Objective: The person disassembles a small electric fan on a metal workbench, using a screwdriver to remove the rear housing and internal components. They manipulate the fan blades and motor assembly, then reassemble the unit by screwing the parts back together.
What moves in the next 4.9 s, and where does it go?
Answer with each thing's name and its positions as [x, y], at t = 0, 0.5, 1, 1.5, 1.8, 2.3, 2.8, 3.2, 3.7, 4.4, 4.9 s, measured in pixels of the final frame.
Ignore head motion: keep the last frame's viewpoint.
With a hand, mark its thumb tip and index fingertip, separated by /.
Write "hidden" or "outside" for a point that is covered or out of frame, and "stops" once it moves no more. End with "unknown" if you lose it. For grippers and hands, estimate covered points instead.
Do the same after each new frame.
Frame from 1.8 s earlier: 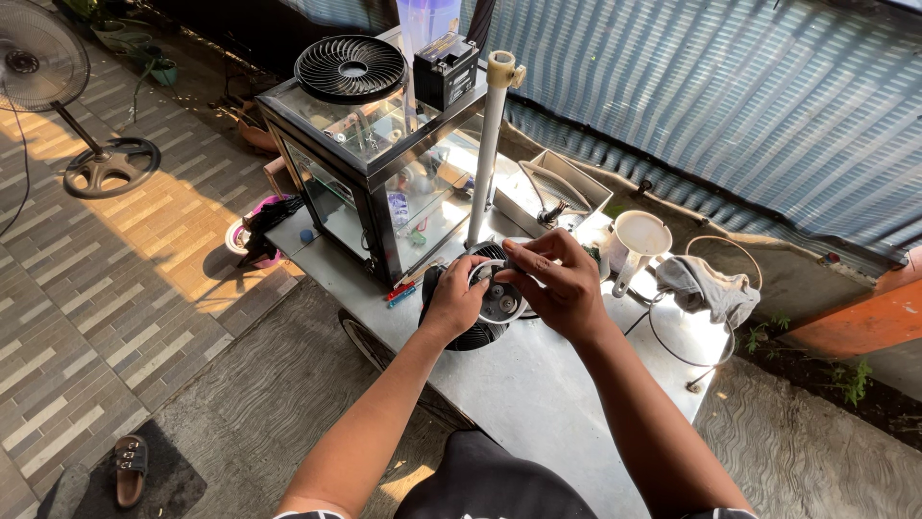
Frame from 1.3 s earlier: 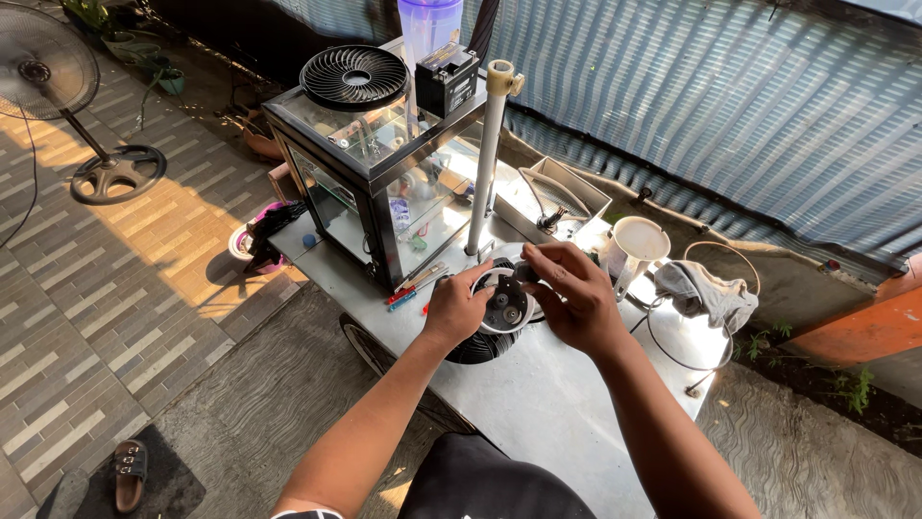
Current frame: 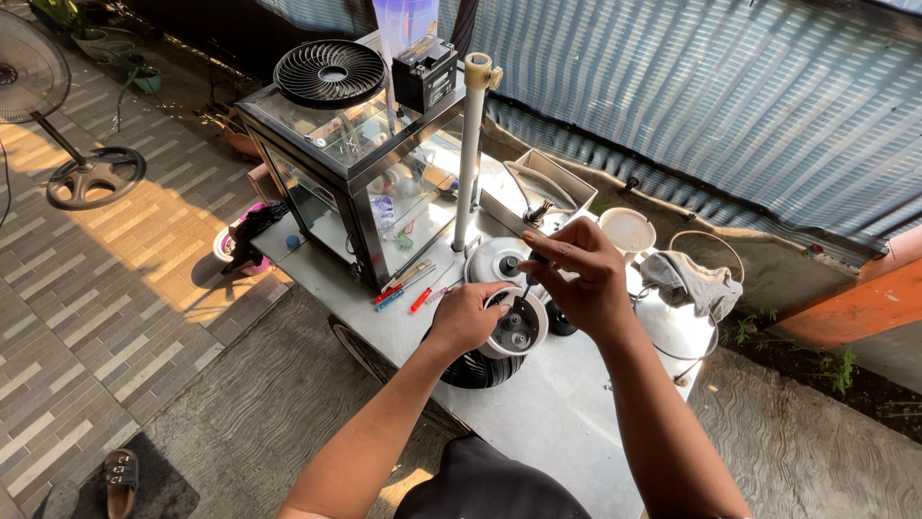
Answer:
small fan with white motor housing and black grille: [498, 332] [475, 329] [471, 326] [474, 323] [474, 322] [473, 323] [473, 325] [475, 325] [472, 323] [468, 317] [459, 314]
dark-handled screwdriver: [536, 264] [510, 277] [508, 274] [509, 270] [508, 267] [514, 267] [515, 269] [519, 273] [533, 292] [662, 359] [634, 393]
left hand: [506, 310]/[510, 289] [487, 317]/[490, 296] [477, 307]/[478, 285] [481, 304]/[484, 283] [482, 303]/[485, 284] [482, 305]/[485, 285] [483, 309]/[484, 289] [484, 310]/[487, 290] [484, 308]/[487, 287] [498, 310]/[504, 288] [557, 358]/[570, 350]
right hand: [523, 269]/[526, 234] [516, 275]/[505, 244] [517, 276]/[512, 246] [510, 272]/[510, 241] [515, 276]/[511, 243] [512, 275]/[508, 237] [513, 278]/[506, 240] [507, 283]/[508, 251] [510, 300]/[516, 271] [659, 349]/[670, 343] [626, 384]/[634, 384]

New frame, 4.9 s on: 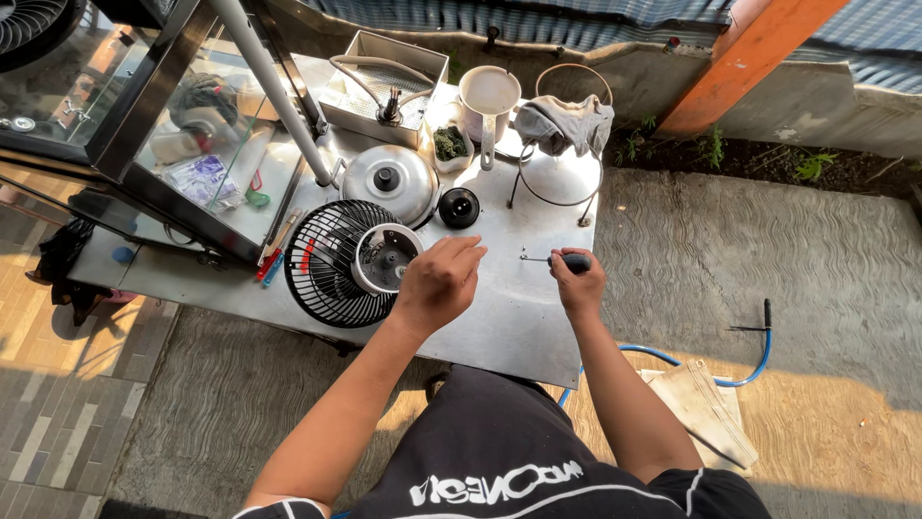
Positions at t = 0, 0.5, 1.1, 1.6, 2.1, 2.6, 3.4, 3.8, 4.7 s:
small fan with white motor housing and black grille: [363, 262] [363, 262] [363, 262] [363, 262] [363, 262] [363, 262] [382, 258] [381, 256] [368, 267]
dark-handled screwdriver: [563, 261] [562, 243] [523, 230] [515, 227] [507, 232] [524, 237] [515, 221] [475, 237] [451, 282]
small screw: [521, 258] [492, 237] [436, 244] [420, 238] [410, 230] [430, 222] [420, 225] [400, 269] [398, 297]
left hand: [471, 265]/[480, 251] [466, 270]/[466, 244] [440, 249]/[435, 232] [413, 239]/[428, 223] [410, 232]/[424, 220] [428, 227]/[440, 215] [374, 241]/[371, 215] [366, 258]/[373, 229] [359, 278]/[359, 246]
right hand: [554, 255]/[561, 252] [570, 235]/[572, 230] [541, 220]/[535, 211] [535, 218]/[530, 207] [523, 235]/[528, 210] [532, 242]/[540, 225] [518, 226]/[536, 194] [471, 243]/[484, 208] [434, 295]/[440, 265]

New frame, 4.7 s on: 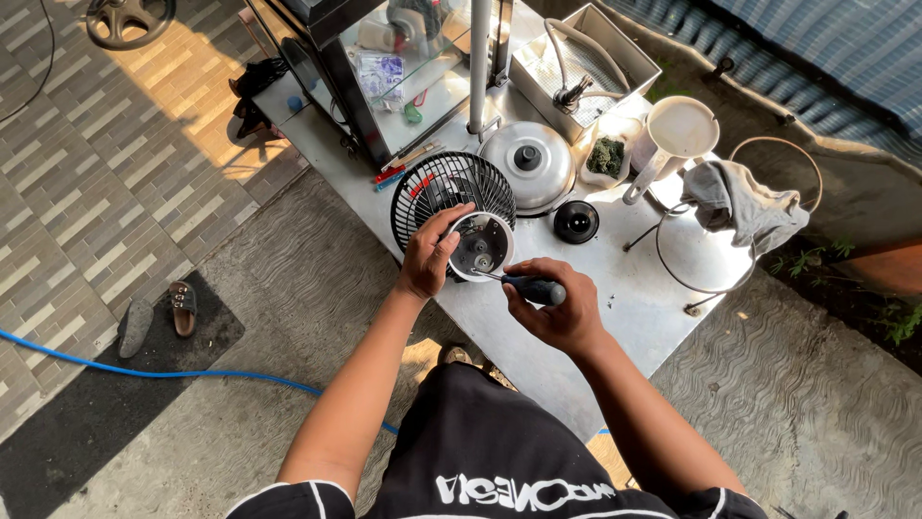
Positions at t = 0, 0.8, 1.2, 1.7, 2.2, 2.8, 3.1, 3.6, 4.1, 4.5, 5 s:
small fan with white motor housing and black grille: [465, 228] [467, 231] [470, 223] [479, 217] [475, 212] [474, 210] [478, 216] [482, 222] [478, 228] stops
dark-handled screwdriver: [527, 285] [522, 277] [565, 250] [583, 244] [580, 251] [582, 267] [587, 279] [553, 276] [538, 286] [534, 287] [521, 283]
small screw: [474, 271] [487, 253] [492, 245] [501, 232] [497, 223] [501, 218] [507, 238] [493, 250] hidden hidden hidden
left hand: [452, 234]/[468, 207] [467, 226]/[482, 206] [484, 221]/[484, 227] [497, 221]/[494, 221] [499, 211]/[498, 218] [491, 215]/[496, 217] [492, 283]/[494, 216] [499, 278]/[492, 220] [498, 279]/[486, 224] stops
right hand: [506, 288]/[527, 265] [504, 278]/[526, 252] [561, 246]/[593, 226] [586, 239]/[618, 228] [586, 247]/[619, 243] [588, 267]/[626, 263] [598, 279]/[638, 276] [541, 272]/[574, 256] [521, 281]/[546, 261] [515, 283]/[540, 262] [536, 293]/[541, 260]

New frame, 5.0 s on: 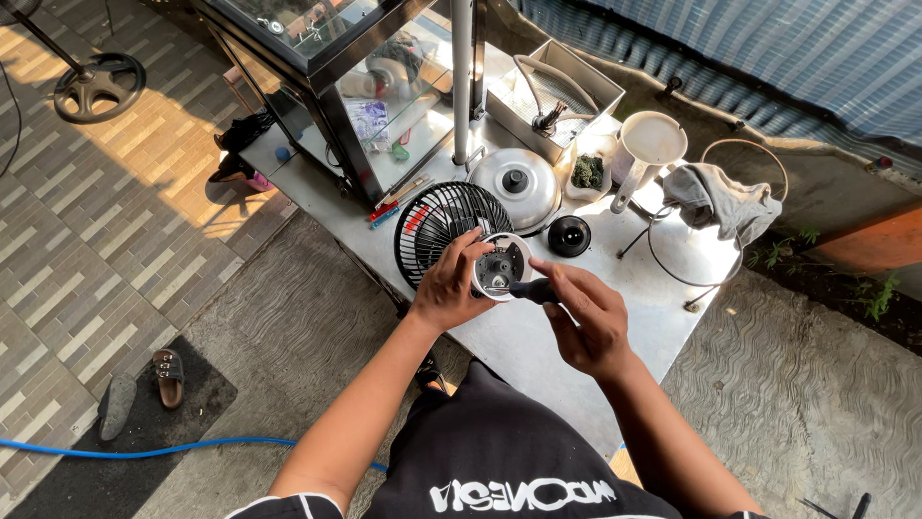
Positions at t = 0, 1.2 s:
left hand: [505, 299]/[485, 246] [505, 297]/[479, 224]
right hand: [543, 300]/[548, 266] [521, 322]/[531, 286]

